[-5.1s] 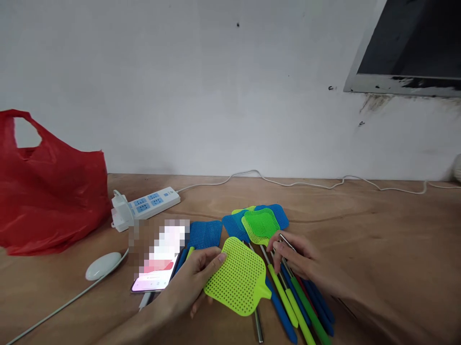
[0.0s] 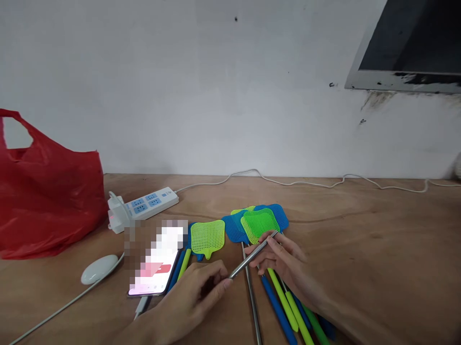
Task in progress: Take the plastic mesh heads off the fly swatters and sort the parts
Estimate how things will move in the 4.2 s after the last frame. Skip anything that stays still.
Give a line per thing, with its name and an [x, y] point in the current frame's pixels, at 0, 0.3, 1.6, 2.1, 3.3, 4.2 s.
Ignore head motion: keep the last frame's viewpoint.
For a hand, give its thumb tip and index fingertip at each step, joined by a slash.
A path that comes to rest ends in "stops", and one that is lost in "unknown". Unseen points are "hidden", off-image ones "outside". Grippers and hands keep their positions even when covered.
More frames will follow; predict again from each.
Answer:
telescopic metal rod: [249, 259] [242, 265] [243, 268] [242, 265] [247, 261] [242, 265]
right hand: [269, 237]/[260, 246] [262, 244]/[260, 248] [283, 227]/[278, 241] [269, 240]/[263, 241] [281, 231]/[279, 237] [275, 239]/[276, 244]

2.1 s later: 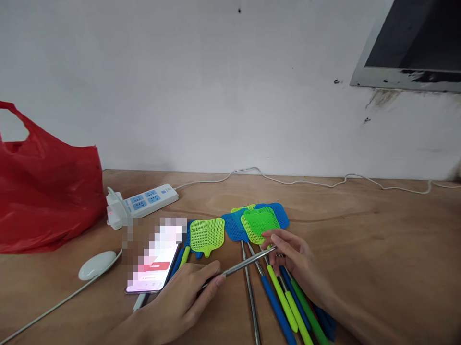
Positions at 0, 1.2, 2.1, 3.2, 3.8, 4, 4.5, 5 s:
telescopic metal rod: [242, 265] [247, 260] [242, 264] [235, 291] stops
blue mesh swatter head: [233, 225] [233, 225] [233, 225] [233, 225] [233, 225] [233, 225] [233, 221] [237, 214]
telescopic metal rod: [256, 263] [256, 263] [256, 263] [256, 263] [256, 263] [254, 261] [256, 251] [260, 245]
blue handle grip: [278, 309] [278, 309] [278, 309] [278, 309] [278, 309] [281, 318] [297, 305] [300, 296]
left hand: [224, 277]/[216, 295] [228, 274]/[222, 295] [224, 276]/[222, 291] [227, 289]/[221, 300] [227, 288]/[234, 293] [227, 291]/[238, 291] [225, 295]/[238, 293] [224, 292]/[238, 287]
right hand: [270, 239]/[263, 240] [282, 230]/[280, 236] [276, 238]/[277, 243] [274, 232]/[268, 240] [261, 273]/[269, 274] [263, 275]/[268, 275] [265, 264]/[273, 269] [269, 256]/[273, 263]

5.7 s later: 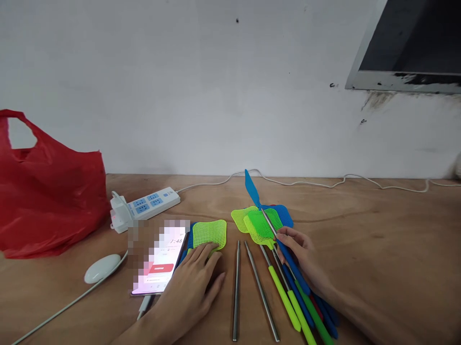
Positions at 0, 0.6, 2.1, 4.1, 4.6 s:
blue mesh swatter head: [252, 189] [255, 188] [302, 205] [330, 216] [327, 213]
telescopic metal rod: [269, 223] [273, 221] [282, 241] [269, 253] [268, 251]
blue handle grip: [294, 268] [296, 264] [260, 280] hidden [209, 291]
left hand: [220, 273]/[224, 261] [213, 264]/[215, 259] [232, 289]/[242, 297] unknown
right hand: [275, 231]/[277, 239] [277, 230]/[280, 236] [289, 223]/[283, 233] [307, 227]/[299, 230] [310, 224]/[313, 239]

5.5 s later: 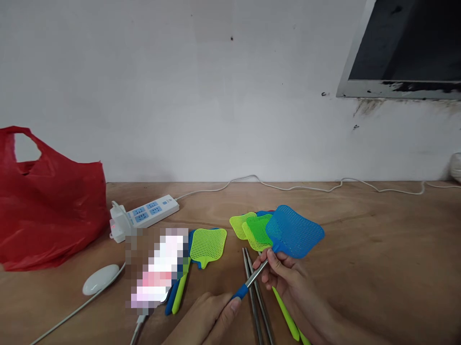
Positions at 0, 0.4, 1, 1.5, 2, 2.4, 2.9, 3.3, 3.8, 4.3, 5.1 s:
blue mesh swatter head: [295, 232] [317, 211] [299, 210] [279, 212] [259, 217] [248, 230] [231, 284] [234, 263] [230, 258] [219, 243] [238, 255]
telescopic metal rod: [257, 273] [274, 256] [268, 267] [292, 287] [308, 287] [314, 290] hidden hidden hidden [273, 252] [308, 297]
blue handle grip: [213, 311] [216, 316] [185, 258] hidden hidden hidden hidden hidden hidden [182, 310] [182, 310]
right hand: [265, 250]/[262, 262] [293, 226]/[292, 235] [280, 228]/[279, 238] [280, 230]/[275, 241] [277, 237]/[271, 253] [273, 248]/[275, 269] [268, 290]/[285, 315] [268, 284]/[285, 305] [271, 268]/[260, 260] [272, 257]/[270, 273] [271, 255]/[256, 259]

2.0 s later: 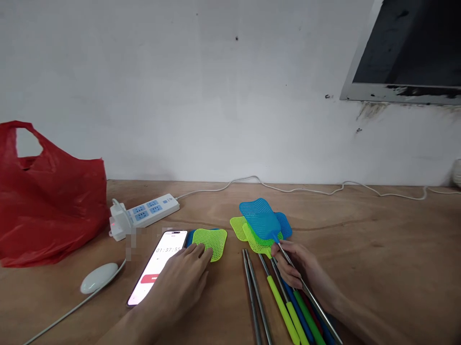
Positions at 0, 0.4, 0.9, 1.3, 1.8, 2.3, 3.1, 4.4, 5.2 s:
blue mesh swatter head: [260, 218] [249, 231] [230, 286] [234, 265] [230, 260] [219, 244] [238, 256] [215, 251] [213, 245]
telescopic metal rod: [308, 291] [314, 295] hidden hidden hidden [273, 254] [309, 302] [305, 300] [273, 266]
left hand: [197, 269]/[206, 272] [213, 265]/[221, 255] [209, 262]/[231, 256] [219, 261]/[215, 278] [223, 253]/[211, 274] [213, 241]/[201, 264] [219, 254]/[219, 244] [213, 260]/[215, 247] [220, 269]/[219, 247]
right hand: [278, 240]/[271, 255] [273, 251]/[275, 272] [268, 293]/[284, 319] [268, 287]/[285, 309] [270, 271]/[260, 262] [272, 259]/[270, 275] [271, 258]/[256, 261] [277, 245]/[270, 266] [289, 234]/[283, 244]

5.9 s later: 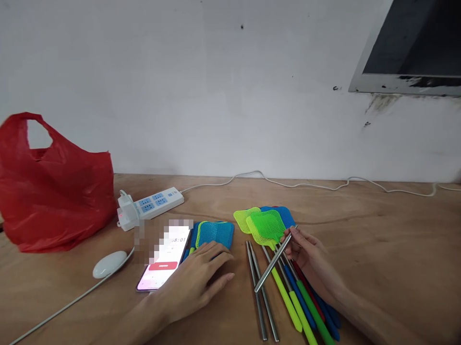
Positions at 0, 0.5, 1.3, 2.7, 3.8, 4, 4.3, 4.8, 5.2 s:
telescopic metal rod: [274, 262] [279, 277] [273, 289] [262, 287] stops
green fly swatter: [268, 225] [268, 225] [268, 225] [268, 225] [268, 225] [269, 220] [285, 205] [302, 212] [292, 207]
left hand: [230, 273]/[237, 268] [230, 286]/[235, 289] [231, 291]/[244, 290] [234, 296]/[253, 266] [235, 296]/[252, 270] [235, 296]/[252, 273] [236, 295]/[252, 279] [238, 263]/[238, 297] [253, 295]/[243, 298]
right hand: [291, 229]/[285, 237] [281, 234]/[285, 238] [274, 251]/[272, 258] outside/[282, 311] [286, 255]/[292, 261] [284, 251]/[295, 259] [289, 232]/[290, 243] [286, 233]/[272, 236] [280, 242]/[271, 242]

